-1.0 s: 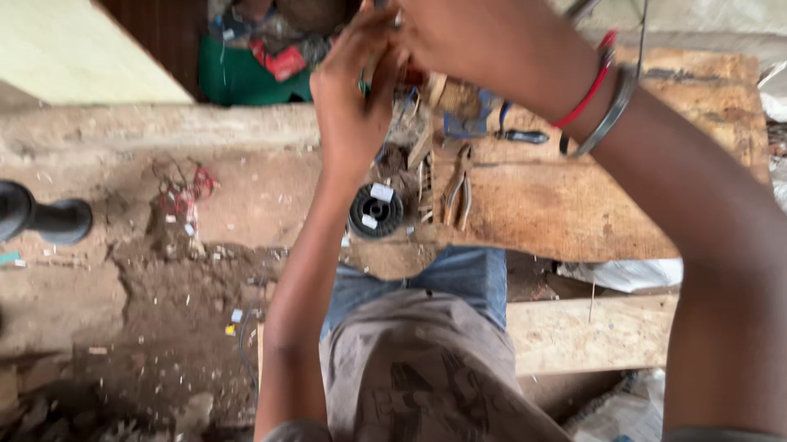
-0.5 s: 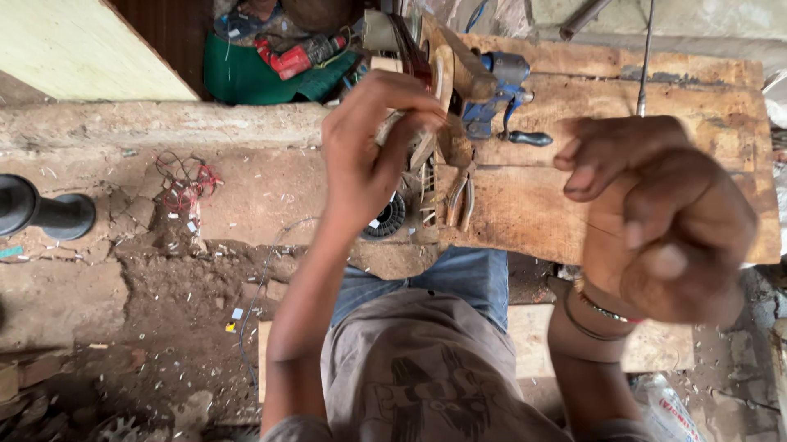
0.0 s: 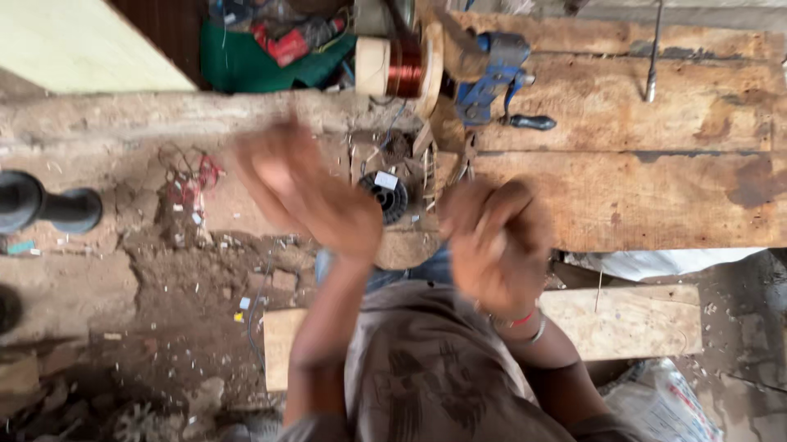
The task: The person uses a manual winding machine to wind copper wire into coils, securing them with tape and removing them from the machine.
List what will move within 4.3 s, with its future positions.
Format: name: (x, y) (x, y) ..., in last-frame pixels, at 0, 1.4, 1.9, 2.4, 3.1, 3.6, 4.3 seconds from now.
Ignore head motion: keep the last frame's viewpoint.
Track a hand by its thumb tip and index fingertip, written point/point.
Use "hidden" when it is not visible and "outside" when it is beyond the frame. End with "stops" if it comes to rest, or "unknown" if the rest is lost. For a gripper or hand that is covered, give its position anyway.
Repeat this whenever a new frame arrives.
copper wire coil: (406, 68) (404, 47) (379, 38) (361, 44) (336, 48) (414, 235) (361, 235)
wooden winding arm with spools: (445, 71) (454, 46) (434, 43) stops
left hand: (327, 170)/(337, 132) outside/(394, 4) unknown
right hand: (478, 223)/(478, 214) (383, 147)/(405, 88) (391, 107)/(370, 108) (366, 106)/(356, 105) (361, 114)/(349, 107) (416, 211)/(414, 219) (438, 222)/(424, 210)

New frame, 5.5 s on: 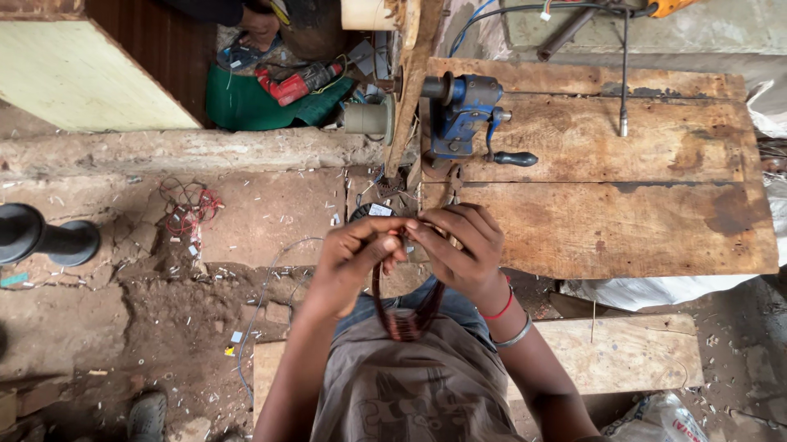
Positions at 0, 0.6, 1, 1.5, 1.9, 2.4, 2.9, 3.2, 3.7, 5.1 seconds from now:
copper wire coil: (406, 285) (357, 251) (405, 239) (645, 144) (589, 164) stops
wooden winding arm with spools: (411, 71) (411, 71) (411, 71) (411, 71) (411, 71) (405, 111) (407, 86) (410, 83) (411, 90) (414, 99)
blue crank with black handle: (514, 158) (514, 158) (514, 158) (514, 158) (519, 159) (526, 171) (567, 124) (569, 43) (513, 114) (514, 152)
thin copper wire winding: hidden hidden hidden hidden hidden (379, 107) (380, 96) (380, 92) (381, 86) (389, 103)
left hand: (394, 240)/(405, 226) (381, 246)/(399, 235) (374, 226)/(370, 214) (370, 161)/(358, 136) (362, 114)/(370, 112) (375, 243)/(384, 263) (379, 245)/(386, 263) (378, 243)/(387, 259) (378, 241)/(385, 258) (376, 240)/(380, 254)
right hand: (422, 235)/(418, 229) (420, 241)/(412, 241) (432, 268)/(436, 263) (612, 213)/(608, 209) (494, 151)/(496, 145) (488, 134)/(489, 154) (536, 88)/(533, 105) (568, 7)/(560, 15) (498, 109)/(499, 100) (501, 156)/(500, 153)

